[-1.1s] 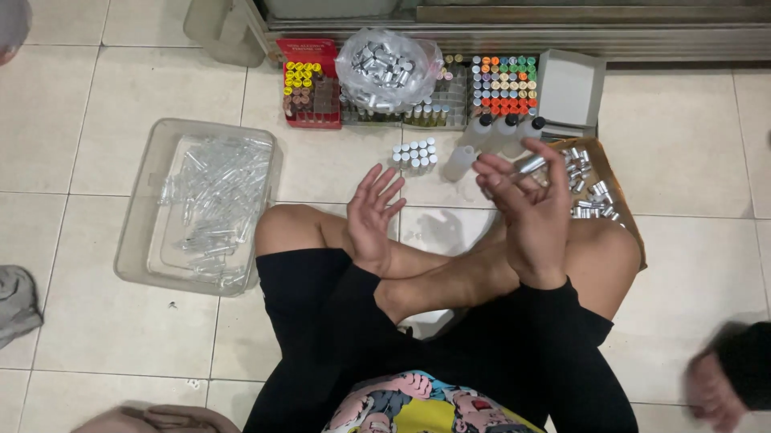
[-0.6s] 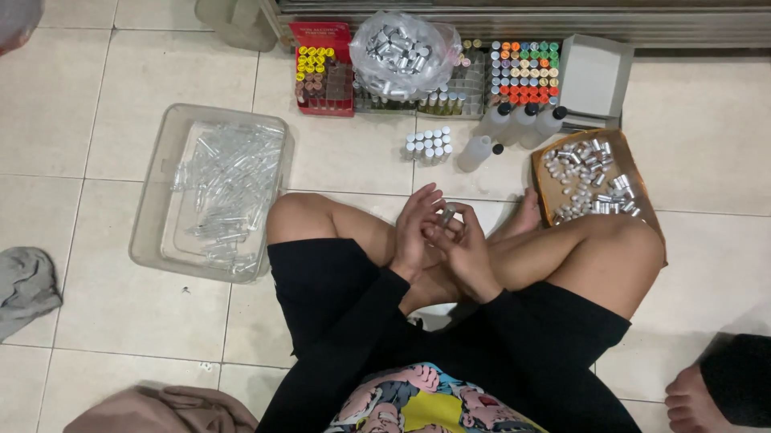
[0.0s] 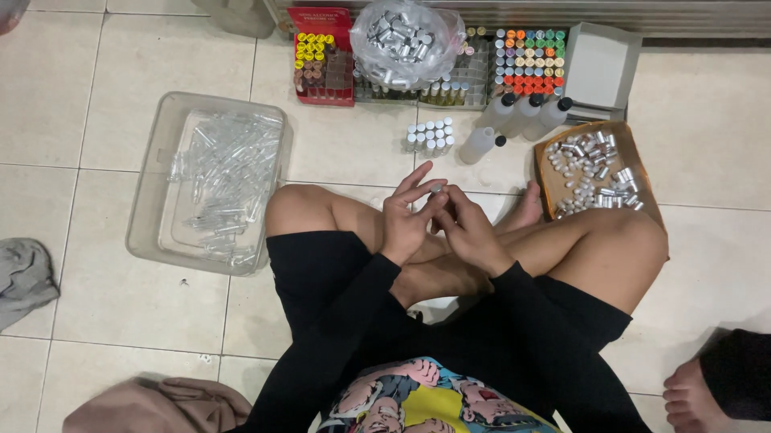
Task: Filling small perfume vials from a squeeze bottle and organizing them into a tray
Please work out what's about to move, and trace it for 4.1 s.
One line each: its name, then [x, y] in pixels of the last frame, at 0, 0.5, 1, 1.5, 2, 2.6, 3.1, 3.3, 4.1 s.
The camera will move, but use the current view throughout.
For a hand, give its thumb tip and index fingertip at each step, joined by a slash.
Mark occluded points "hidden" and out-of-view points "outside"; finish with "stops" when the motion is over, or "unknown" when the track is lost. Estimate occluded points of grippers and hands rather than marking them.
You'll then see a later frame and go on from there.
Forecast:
small glass vial with silver cap: [438, 192] [435, 194] [442, 202] [426, 188] [404, 169] [421, 178] [425, 166] [423, 166] [417, 160]
left hand: [446, 197]/[443, 180] [432, 189]/[434, 180] [436, 185]/[446, 185] [424, 181]/[424, 170] [413, 172]/[409, 157] [426, 195]/[413, 169] [418, 185]/[413, 174] [415, 184]/[412, 173] [418, 181]/[413, 163]
right hand: [434, 206]/[430, 201] [426, 203]/[441, 215] [427, 236]/[455, 244] [418, 207]/[429, 163] [435, 207]/[451, 232] [424, 189]/[425, 177] [422, 172]/[427, 165] [419, 174]/[429, 165] [417, 175]/[416, 170]

